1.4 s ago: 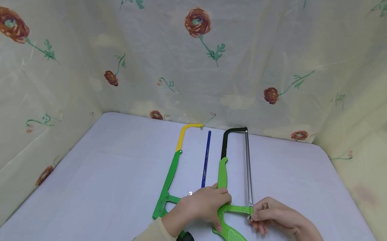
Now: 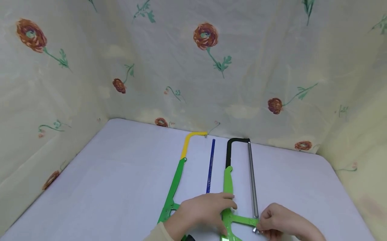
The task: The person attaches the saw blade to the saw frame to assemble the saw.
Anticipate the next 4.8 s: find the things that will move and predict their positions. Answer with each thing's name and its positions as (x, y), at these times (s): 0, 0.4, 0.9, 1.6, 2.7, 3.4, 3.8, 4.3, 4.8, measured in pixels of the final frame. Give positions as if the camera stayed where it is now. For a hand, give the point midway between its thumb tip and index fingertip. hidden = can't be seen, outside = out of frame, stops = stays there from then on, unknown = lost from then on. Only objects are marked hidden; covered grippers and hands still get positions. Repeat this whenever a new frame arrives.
blue saw blade: (210, 171) (210, 171) (210, 171) (210, 171) (210, 171) (212, 171) (211, 170) (205, 170) (200, 170)
left hand: (237, 214) (219, 190) (200, 184) (196, 188) (195, 199) (195, 203) stops

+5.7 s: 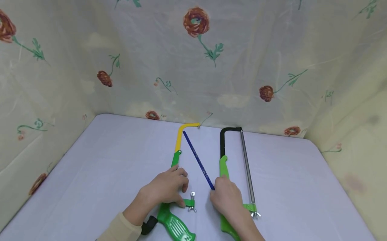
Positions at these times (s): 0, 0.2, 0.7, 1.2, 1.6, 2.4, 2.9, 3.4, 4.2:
right hand: (221, 186) (222, 189) (220, 187) (219, 191) (217, 189) (216, 190) (214, 189) stops

